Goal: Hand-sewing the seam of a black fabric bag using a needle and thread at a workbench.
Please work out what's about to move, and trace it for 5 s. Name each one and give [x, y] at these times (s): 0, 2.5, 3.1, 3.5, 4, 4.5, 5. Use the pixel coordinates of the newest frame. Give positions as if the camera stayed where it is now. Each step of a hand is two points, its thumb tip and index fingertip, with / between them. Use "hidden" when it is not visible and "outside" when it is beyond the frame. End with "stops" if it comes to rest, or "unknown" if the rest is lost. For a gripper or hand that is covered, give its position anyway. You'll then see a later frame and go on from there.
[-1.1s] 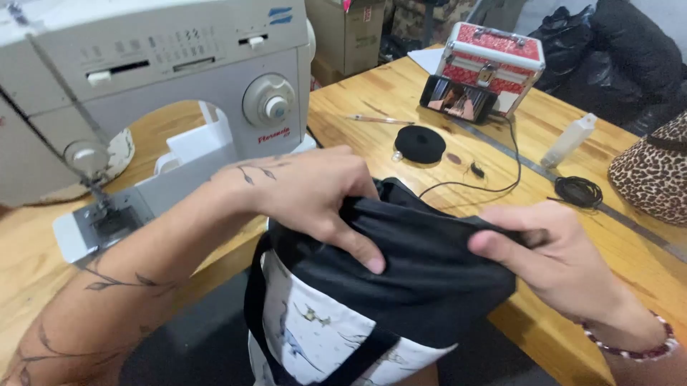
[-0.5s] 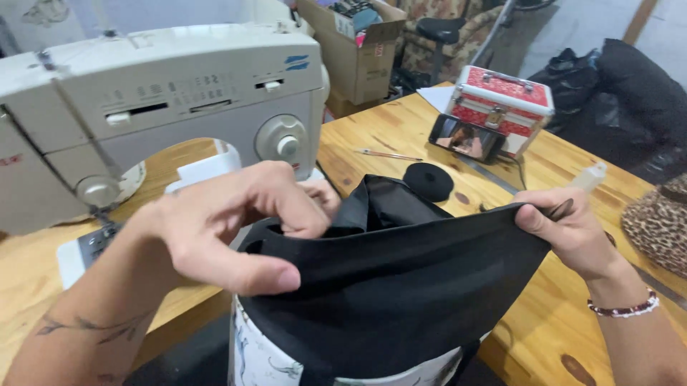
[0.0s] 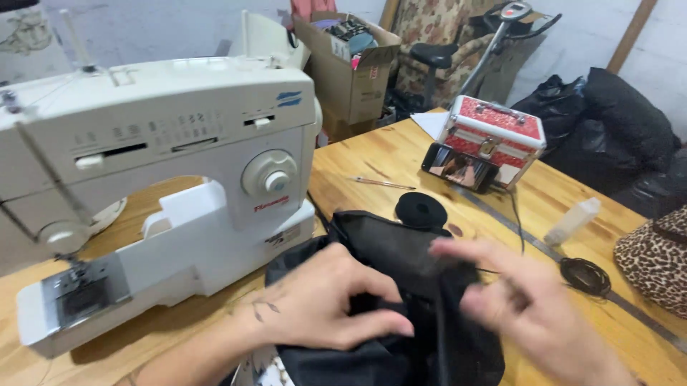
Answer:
black fabric bag with white printed panel: [403, 300] [404, 280] [386, 278] [373, 273] [381, 289] [373, 270] [372, 259]
metal thread snips: [517, 300] hidden [424, 330] [420, 321] [404, 327] [433, 284] [440, 295]
left hand: [413, 329]/[396, 325] [363, 299]/[333, 279] [355, 283]/[345, 300] [362, 316]/[356, 318] [360, 345]/[361, 337] [344, 282]/[356, 285] [353, 286]/[347, 288]

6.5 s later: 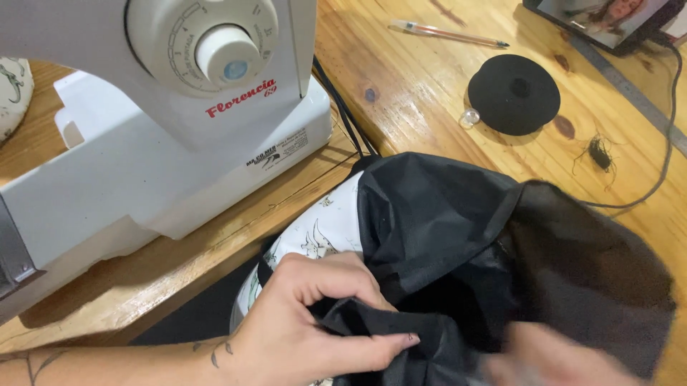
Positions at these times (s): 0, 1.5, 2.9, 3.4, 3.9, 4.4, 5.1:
black fabric bag with white printed panel: [462, 268] [456, 262] [446, 260] [448, 267] [473, 264] [469, 273] [496, 277]
metal thread snips: [515, 375] [443, 352] [461, 352] [550, 347] [547, 313] [545, 362] [564, 367]
left hand: [411, 340]/[390, 328] [409, 334]/[381, 331] [417, 363]/[412, 339] [415, 350]/[385, 344] [413, 341]/[437, 331] [412, 339]/[349, 366] [443, 376]/[468, 343]
right hand: [474, 366]/[522, 368] [412, 362]/[466, 369] [444, 373]/[474, 379] [573, 315]/[520, 289] [511, 310]/[517, 316] [518, 355]/[503, 340] [490, 382]/[476, 344]

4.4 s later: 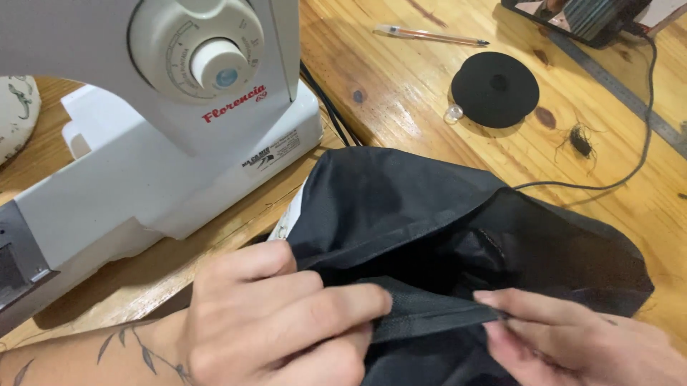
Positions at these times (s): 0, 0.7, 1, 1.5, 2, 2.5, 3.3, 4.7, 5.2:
black fabric bag with white printed panel: [445, 257] [466, 258] [460, 255] [449, 255] [454, 262] [455, 259] [454, 258] [458, 270] [480, 255]
metal thread snips: [526, 341] [537, 340] [543, 340] [528, 358] [517, 371] [509, 368] [512, 372] [536, 337] [519, 311]
left hand: [379, 307]/[328, 336] [404, 335]/[431, 310] [404, 310]/[426, 302] [416, 353]/[433, 312] [413, 330]/[444, 310] [416, 329]/[444, 304] [416, 324]/[441, 300] [432, 364]/[425, 318] [423, 355]/[456, 352]
right hand: [501, 335]/[487, 323] [472, 360]/[458, 325] [468, 339]/[501, 338] [498, 363]/[554, 373] [467, 357]/[491, 361] [454, 345]/[478, 362] [461, 346]/[485, 368] [463, 374]/[457, 321] [446, 331]/[441, 355]

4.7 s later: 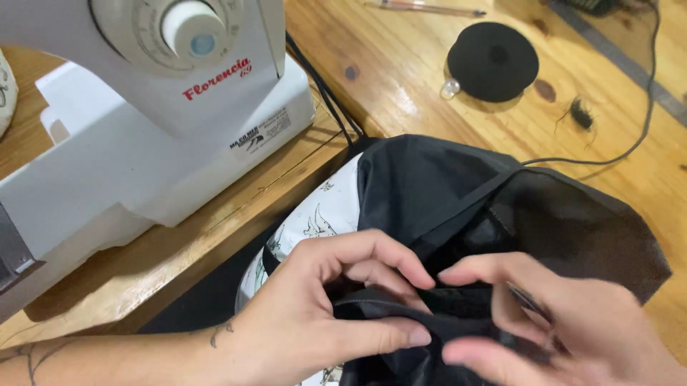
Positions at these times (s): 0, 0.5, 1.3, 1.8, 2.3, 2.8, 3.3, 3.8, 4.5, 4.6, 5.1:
black fabric bag with white printed panel: [451, 241] [473, 225] [531, 239] [511, 242] [520, 239] [488, 251] [444, 267] [467, 243] [529, 269] [517, 269] [491, 290]
metal thread snips: [531, 308] [515, 282] [535, 283] [538, 274] [537, 292] [527, 307] [501, 283] [472, 281] [613, 333] [620, 363] outside
left hand: [425, 337]/[418, 292] [414, 325]/[448, 321] [481, 347]/[507, 345] [490, 314]/[463, 305] [492, 361]/[467, 368] [477, 285]/[456, 295] [632, 101]/[623, 101] [598, 105]/[589, 100] [523, 335]/[514, 314] [515, 352]/[503, 333] [516, 363]/[477, 375]
right hand: [459, 347]/[452, 296] [441, 305]/[437, 330] [463, 299]/[466, 321] [464, 288]/[464, 312] [460, 319]/[503, 333] [458, 331]/[492, 351] [457, 306]/[465, 316] [443, 303]/[453, 311] [514, 316]/[543, 323] [513, 326]/[552, 342] [507, 361]/outside

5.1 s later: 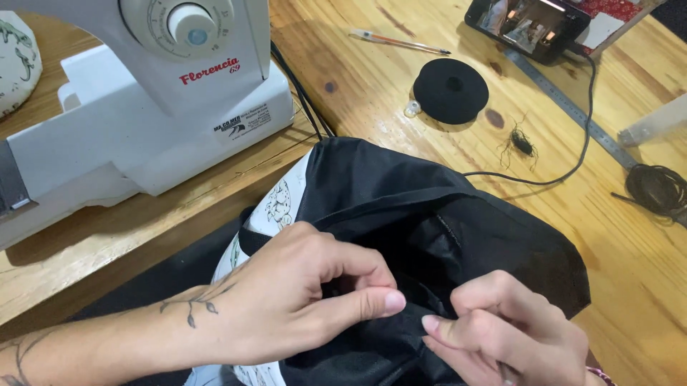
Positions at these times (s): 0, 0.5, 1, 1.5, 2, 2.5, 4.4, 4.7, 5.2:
black fabric bag with white printed panel: [403, 252] [396, 259] [393, 246] [388, 232] [358, 232] [368, 251] [360, 230] [358, 231] [354, 226]
metal thread snips: [505, 372] outside [466, 348] [424, 301] [488, 260] [506, 261] [485, 342] [479, 336] [485, 298]
left hand: [403, 297]/[380, 315] [393, 346]/[388, 344] [344, 292]/[350, 303] [321, 217]/[313, 239] [293, 295]/[307, 264] [332, 359]/[386, 350] [415, 306]/[386, 265] [418, 314]/[397, 286] [404, 290]/[427, 293]
right hand: [414, 317]/[442, 338] [406, 333]/[424, 342] [382, 376]/[375, 298] [361, 337]/[385, 314] [414, 279]/[424, 309] [437, 296]/[442, 312] [458, 350]/[495, 352] [465, 372]/[444, 329] [437, 313]/[470, 310]

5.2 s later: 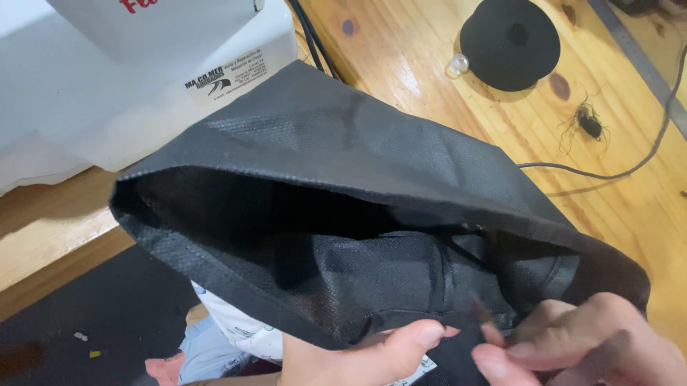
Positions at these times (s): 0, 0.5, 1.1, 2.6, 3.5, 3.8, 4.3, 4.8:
metal thread snips: [542, 348] [541, 338] [516, 350] [551, 327] [611, 356] [546, 349] [540, 373] [516, 367]
left hand: [436, 330]/[460, 326] [411, 304]/[413, 283] [411, 313]/[428, 308] [441, 311]/[437, 298] [415, 286]/[428, 306] [434, 306]/[444, 283] [461, 336]/[464, 321] [460, 335]/[476, 333]
right hand: [473, 355]/[519, 362] [541, 332]/[557, 358] [464, 344]/[476, 335] [508, 339]/[521, 325] outside/[511, 348] [490, 345]/[497, 339] [504, 360]/[494, 377] [500, 361]/outside

